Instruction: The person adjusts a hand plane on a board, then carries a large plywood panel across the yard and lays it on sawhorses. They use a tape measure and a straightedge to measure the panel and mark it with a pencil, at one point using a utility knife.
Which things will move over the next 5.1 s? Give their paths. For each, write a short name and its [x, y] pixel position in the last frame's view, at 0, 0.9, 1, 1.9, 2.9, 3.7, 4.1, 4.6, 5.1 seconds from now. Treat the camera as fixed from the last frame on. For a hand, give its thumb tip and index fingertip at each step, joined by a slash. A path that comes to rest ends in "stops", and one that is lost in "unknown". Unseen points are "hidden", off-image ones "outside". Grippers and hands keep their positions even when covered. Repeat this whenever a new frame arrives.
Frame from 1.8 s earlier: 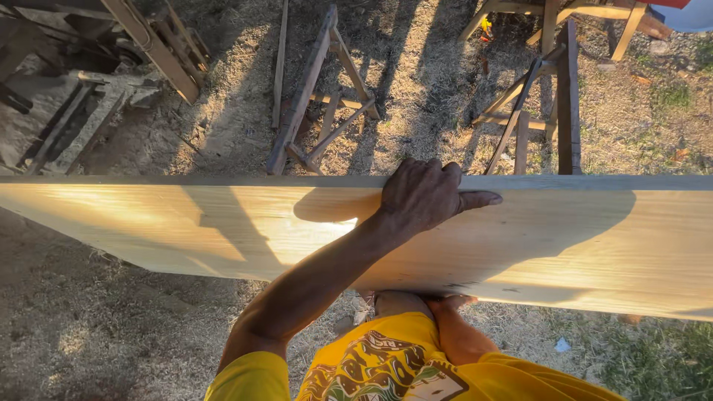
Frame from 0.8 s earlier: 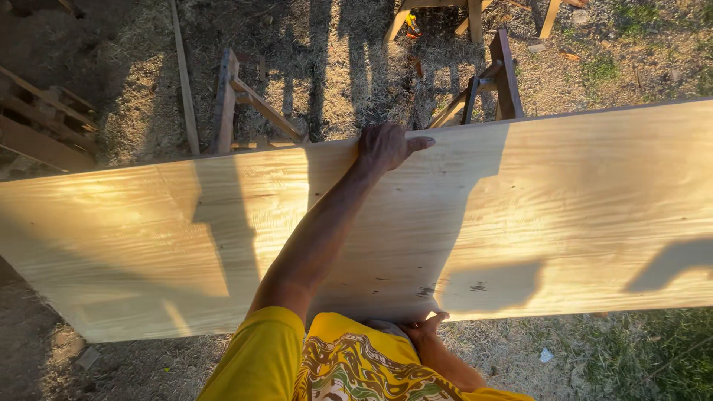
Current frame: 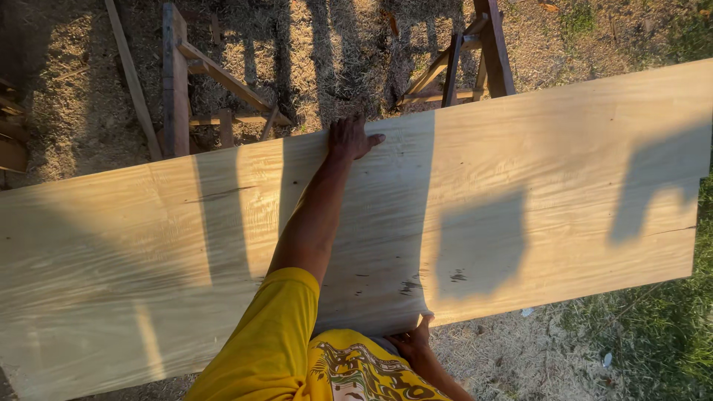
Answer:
large plywood panel: [356, 236] [351, 240] [350, 240] [349, 231] [331, 133] [229, 161] stops
left hand: [388, 135]/[361, 115] [369, 198]/[349, 166] [347, 223]/[328, 198] [286, 317]/[288, 320] [298, 211]/[304, 223] [378, 261]/[364, 254] [344, 297]/[332, 291] [250, 356]/[243, 352] [139, 387]/[136, 382]
right hand: [434, 310]/[400, 314] [440, 316]/[414, 324] [438, 313]/[414, 320] [426, 302]/[418, 315] [409, 208]/[405, 218] [405, 242]/[400, 243] [362, 274]/[361, 274] [256, 337]/[262, 334] [137, 372]/[141, 366]

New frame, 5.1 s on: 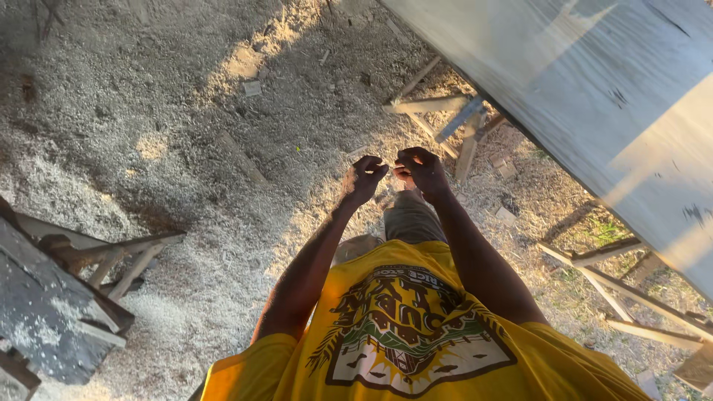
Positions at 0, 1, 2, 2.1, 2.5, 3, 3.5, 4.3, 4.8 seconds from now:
left hand: [388, 167]/[380, 160] outside outside outside outside outside outside outside outside
right hand: [402, 157]/[400, 155] outside outside outside outside outside outside outside outside

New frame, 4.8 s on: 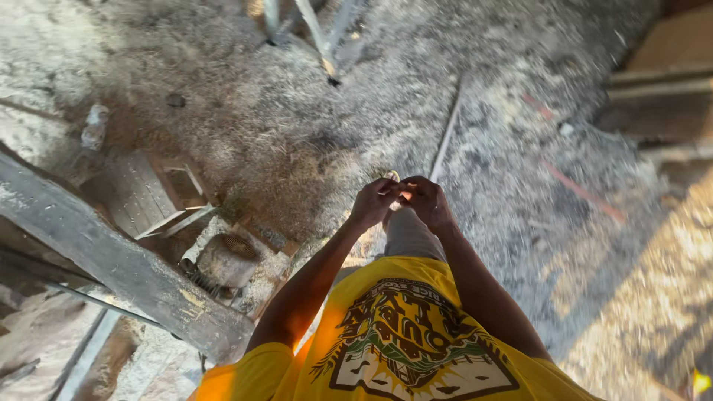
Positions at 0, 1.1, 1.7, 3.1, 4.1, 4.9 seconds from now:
left hand: [401, 189]/[398, 183] outside outside outside outside outside
right hand: [403, 187]/[400, 185] outside outside outside outside outside

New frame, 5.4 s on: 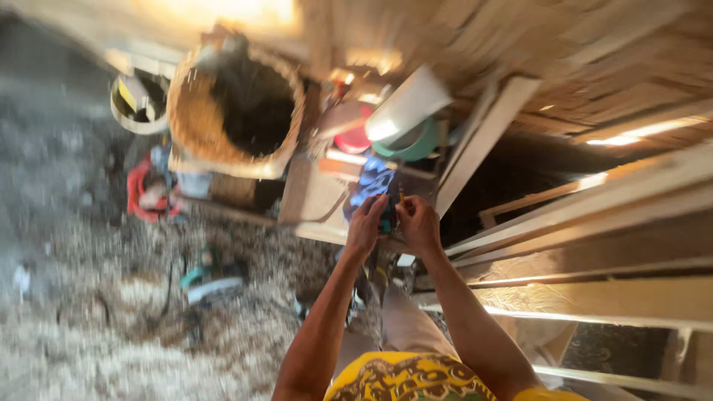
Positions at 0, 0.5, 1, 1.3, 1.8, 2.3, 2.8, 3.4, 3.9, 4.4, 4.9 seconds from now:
red and teal tape measure: [385, 219] [613, 125] [496, 219] [447, 281] outside outside outside outside outside outside outside
yellow pencil: [401, 198] [645, 107] [520, 196] [482, 272] outside outside outside outside outside outside outside
left hand: [381, 201]/[385, 203] [592, 91]/[593, 96] [488, 194]/[485, 189] [442, 247]/[448, 247] [423, 380]/[431, 393] outside outside outside outside outside outside
right hand: [398, 204]/[400, 206] [639, 92]/[644, 89] [518, 197]/[517, 193] [471, 259]/[474, 255] outside outside outside outside outside outside outside

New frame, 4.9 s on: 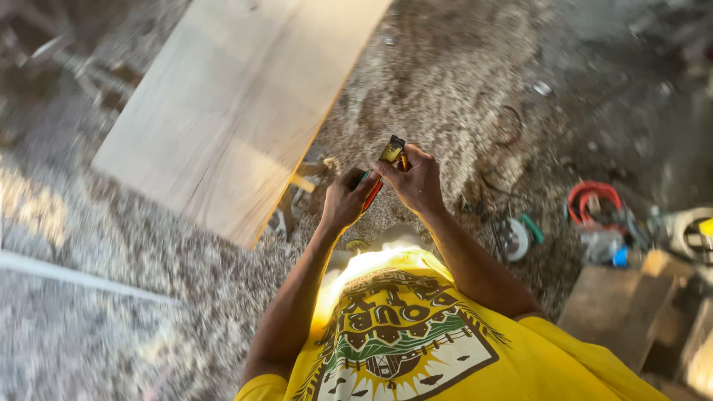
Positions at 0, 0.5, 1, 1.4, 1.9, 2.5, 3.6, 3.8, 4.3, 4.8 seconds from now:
red and teal tape measure: [367, 187] [422, 226] [443, 307] [459, 351] [477, 379] outside [615, 333] [609, 318] [612, 296] [646, 269]
yellow pencil: [403, 160] [494, 238] [476, 337] [488, 390] outside outside hidden hidden hidden hidden
left hand: [375, 174]/[367, 185] [437, 224]/[423, 226] [458, 310]/[455, 304] [477, 356]/[468, 352] [499, 391]/[485, 386] outside [640, 354]/[610, 349] [628, 339]/[602, 336] [635, 317]/[609, 317] [663, 287]/[631, 280]
right hand: [376, 163]/[386, 167] [484, 210]/[478, 227] [476, 311]/[469, 321] [496, 365]/[489, 370] outside outside [656, 375]/[635, 365] [647, 355]/[641, 355] [647, 326]/[641, 328] [705, 318]/[686, 311]

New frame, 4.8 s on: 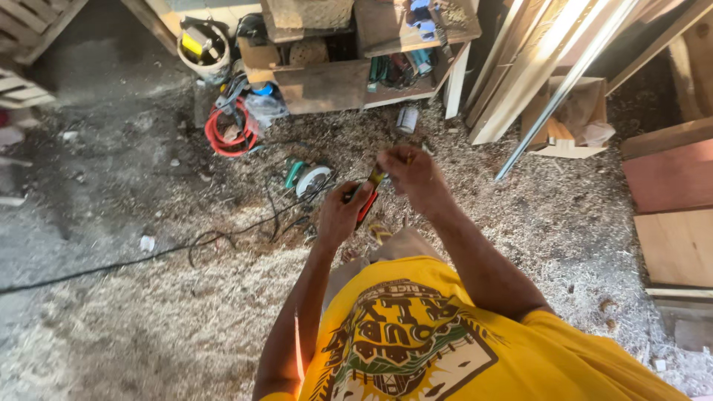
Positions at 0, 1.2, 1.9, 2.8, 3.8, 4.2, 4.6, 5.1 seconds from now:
red and teal tape measure: [362, 204] [317, 271] outside outside outside outside outside outside
wooden L-shaped straightedge: hidden hidden hidden [7, 214] [7, 214] [7, 214] [17, 214] outside
left hand: [369, 186]/[366, 193] [307, 259]/[314, 260] outside outside outside outside outside outside
right hand: [384, 159]/[382, 167] [283, 241]/[297, 235] outside outside outside outside outside outside

